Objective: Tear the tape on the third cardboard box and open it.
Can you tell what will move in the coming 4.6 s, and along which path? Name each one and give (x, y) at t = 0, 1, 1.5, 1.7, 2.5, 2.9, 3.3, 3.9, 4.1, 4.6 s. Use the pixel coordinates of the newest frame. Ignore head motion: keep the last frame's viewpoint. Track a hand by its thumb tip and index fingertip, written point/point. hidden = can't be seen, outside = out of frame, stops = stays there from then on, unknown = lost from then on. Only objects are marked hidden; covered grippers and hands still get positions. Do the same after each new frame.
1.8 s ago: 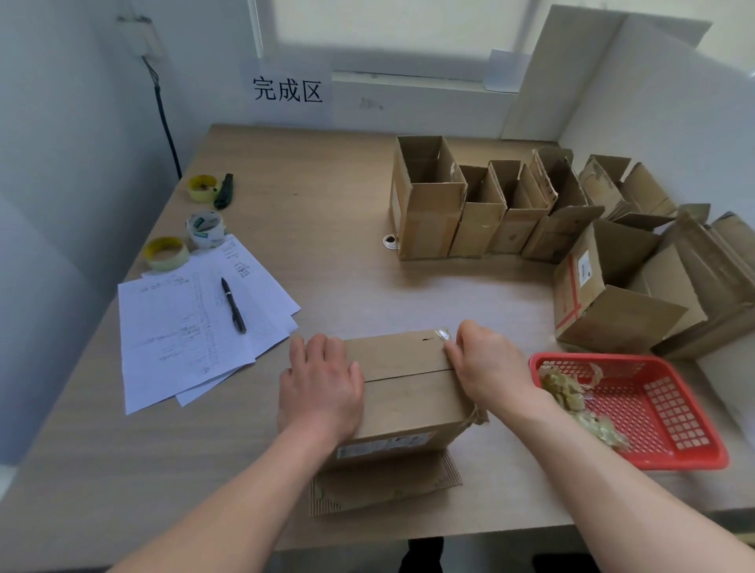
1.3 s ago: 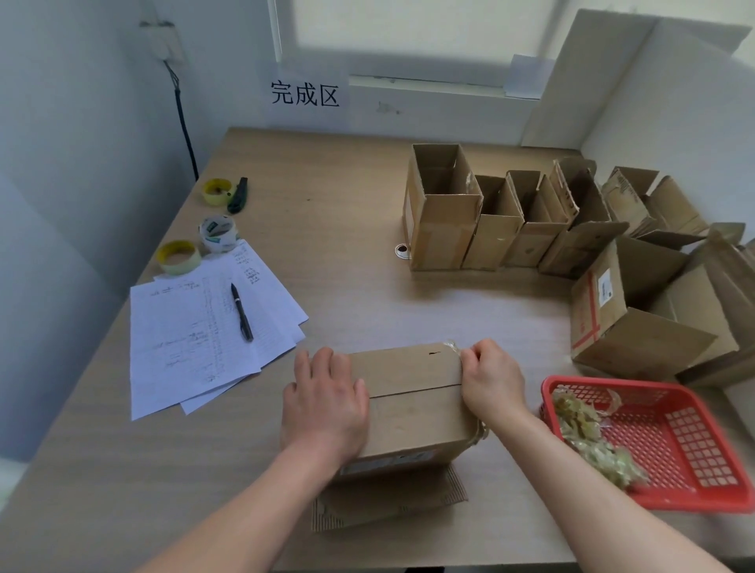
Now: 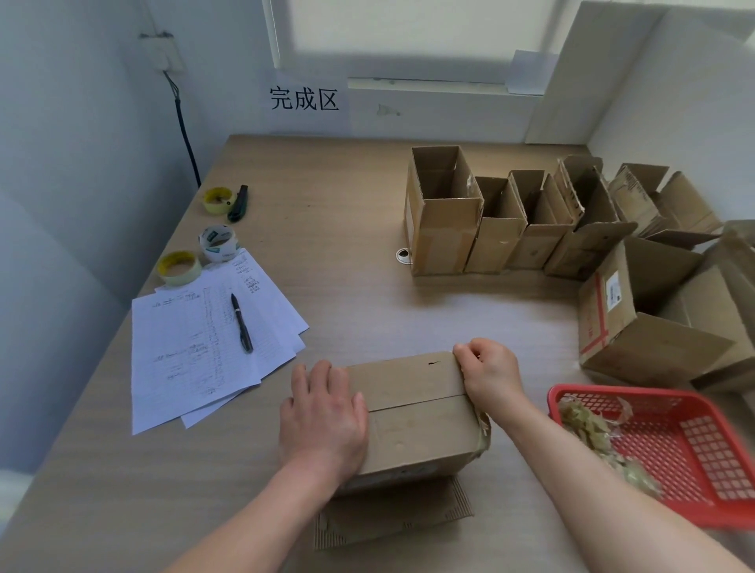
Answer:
crumpled strip of packing tape: (481, 418) (477, 414) (483, 387) (483, 388) (469, 370) (489, 454) (492, 448) (491, 429) (486, 426) (491, 441)
right hand: (459, 344)/(473, 369) (457, 342)/(474, 367) (456, 350)/(461, 352) (455, 350)/(457, 352) (478, 345)/(469, 351) (455, 357)/(476, 348) (466, 351)/(475, 368) (500, 398)/(500, 381) (498, 415)/(484, 398) (500, 412)/(488, 441)

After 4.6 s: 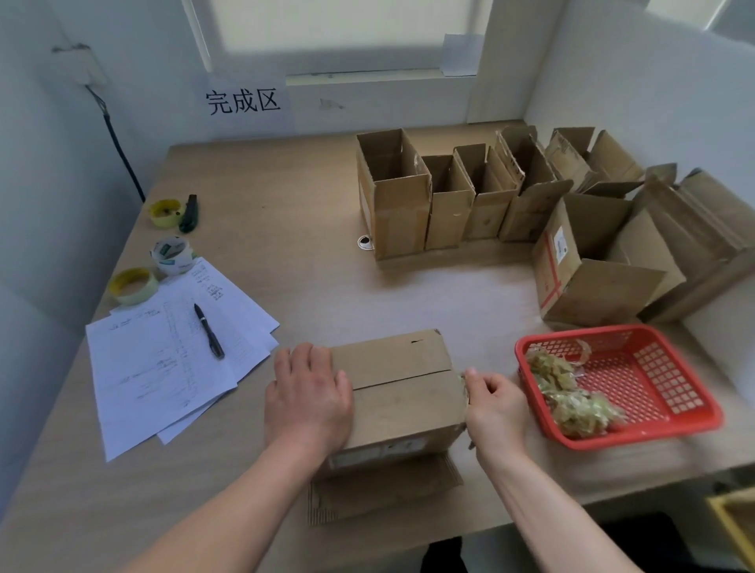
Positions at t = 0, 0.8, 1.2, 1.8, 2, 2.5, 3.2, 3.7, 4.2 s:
cardboard box with white barcode label: (385, 408) (386, 414) (384, 412) (386, 414) (386, 414) (385, 415) (384, 415) (433, 392) (438, 379)
crumpled strip of packing tape: (466, 396) (469, 409) (476, 440) (461, 443) (457, 444) (462, 453) (498, 444) (575, 364) (541, 371)
left hand: (337, 369)/(327, 367) (338, 368)/(329, 365) (337, 366)/(328, 364) (337, 367)/(329, 366) (337, 367)/(330, 366) (337, 367)/(330, 368) (337, 367)/(330, 365) (390, 347)/(377, 342) (394, 345)/(377, 346)
right hand: (472, 368)/(464, 396) (475, 376)/(466, 407) (494, 436)/(501, 424) (492, 411)/(462, 439) (464, 403)/(451, 428) (474, 453)/(472, 439) (509, 444)/(508, 433) (579, 363)/(586, 357) (539, 388)/(545, 397)

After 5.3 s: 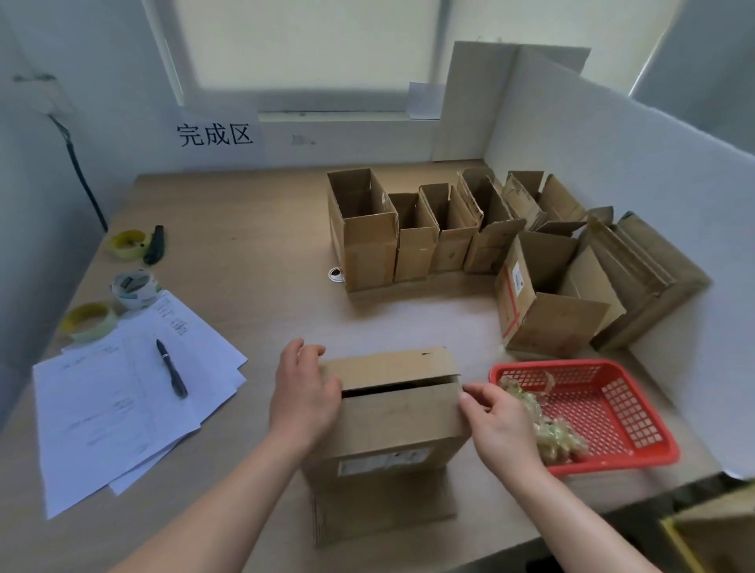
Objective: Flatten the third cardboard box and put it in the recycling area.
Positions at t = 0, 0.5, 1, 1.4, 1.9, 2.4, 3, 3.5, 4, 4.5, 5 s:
cardboard box with white barcode label: (385, 428) (347, 447) (351, 440) (364, 398) (358, 420) (352, 443) (350, 443) (349, 447) (327, 449) (295, 488) (291, 524)
left hand: (328, 370)/(321, 347) (289, 434)/(285, 400) (335, 431)/(259, 367) (305, 437)/(296, 359) (284, 532)/(311, 464) (350, 506)/(314, 435) (348, 489)/(322, 433) (321, 467)/(291, 435) (400, 486)/(333, 428) outside/(184, 524) (261, 561)/(214, 528)
right hand: (462, 392)/(455, 384) (421, 460)/(412, 434) (366, 414)/(417, 374) (448, 361)/(433, 339) (452, 430)/(450, 420) (382, 428)/(381, 385) (355, 424)/(352, 390) (392, 410)/(410, 374) (379, 387)/(381, 393) (309, 478)/(307, 434) (319, 485)/(318, 435)

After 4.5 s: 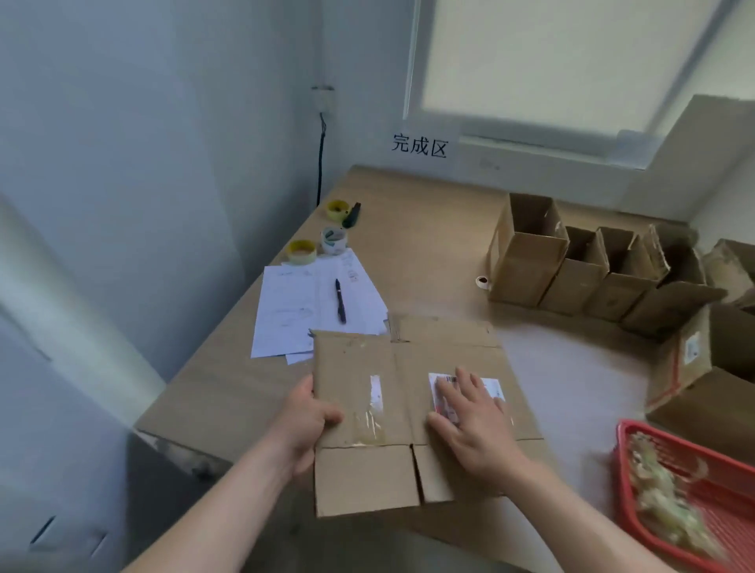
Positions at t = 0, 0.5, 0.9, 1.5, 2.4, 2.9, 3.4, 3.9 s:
cardboard box with white barcode label: (419, 408) (389, 436) (393, 429) (396, 431) outside hidden hidden hidden
left hand: (335, 425)/(346, 388) (364, 460)/(338, 420) (374, 450)/(339, 420) (366, 466)/(324, 436) outside unknown
right hand: (430, 407)/(434, 379) (421, 433)/(429, 399) (425, 425)/(427, 397) (439, 440)/(451, 404) outside outside unknown

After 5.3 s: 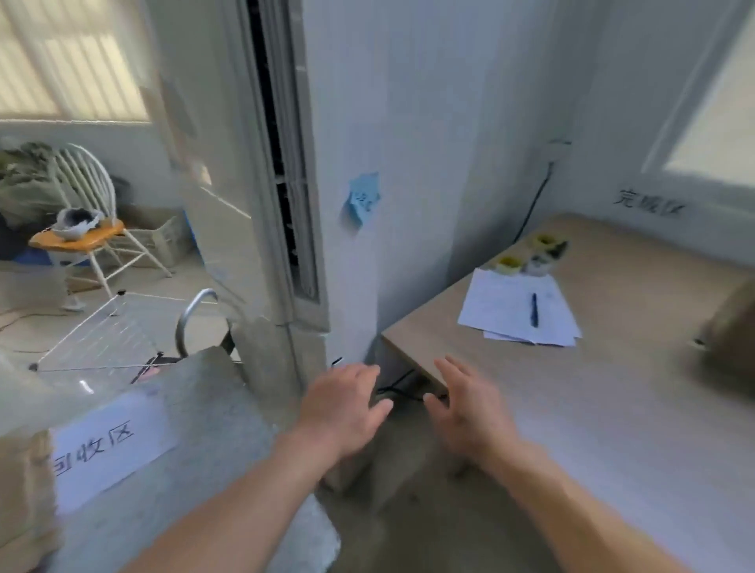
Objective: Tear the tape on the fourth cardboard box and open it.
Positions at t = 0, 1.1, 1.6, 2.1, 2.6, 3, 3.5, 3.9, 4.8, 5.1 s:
tall cardboard box with blue-and-white label: (731, 331) (731, 331) (731, 331) (732, 329) (682, 345) (689, 347) (731, 333) (746, 338) outside outside
left hand: (392, 396)/(379, 364) (709, 337)/(699, 321) (721, 328)/(707, 314) (699, 326)/(686, 302) (651, 352)/(641, 327) (647, 342)/(638, 318) (702, 307)/(717, 288) (754, 362)/(752, 336) (706, 366)/(735, 335) (704, 368)/(736, 339)
right hand: (425, 390)/(435, 356) outside outside outside (735, 384)/outside (704, 382)/(729, 380) outside/(739, 384) outside (752, 373)/(754, 365) (738, 363)/(734, 354)

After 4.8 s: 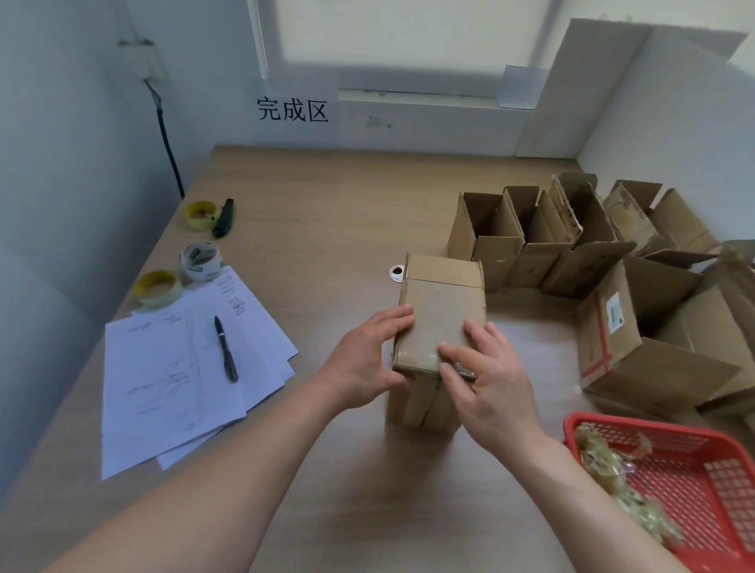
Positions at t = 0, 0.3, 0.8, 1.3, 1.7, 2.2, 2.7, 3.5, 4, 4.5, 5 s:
tall cardboard box with blue-and-white label: (436, 338) (439, 336) (444, 340) (446, 342) (448, 342) (449, 343) (448, 344) (452, 349) (452, 356) (460, 353) (450, 354)
left hand: (405, 385)/(411, 315) (404, 385)/(414, 318) (409, 387)/(415, 319) (409, 388)/(416, 319) (408, 384)/(416, 317) (409, 383)/(418, 316) (408, 381)/(417, 315) (418, 389)/(420, 321) (422, 392)/(436, 359) (425, 391)/(438, 351) (432, 394)/(440, 349)
right hand: (444, 368)/(441, 352) (429, 371)/(420, 354) (483, 372)/(483, 360) (488, 367)/(492, 378) (505, 361)/(500, 388) (492, 349)/(509, 388) (500, 389)/(500, 351) (480, 387)/(494, 362) (516, 378)/(513, 376) (495, 400)/(508, 415) (483, 374)/(502, 349)

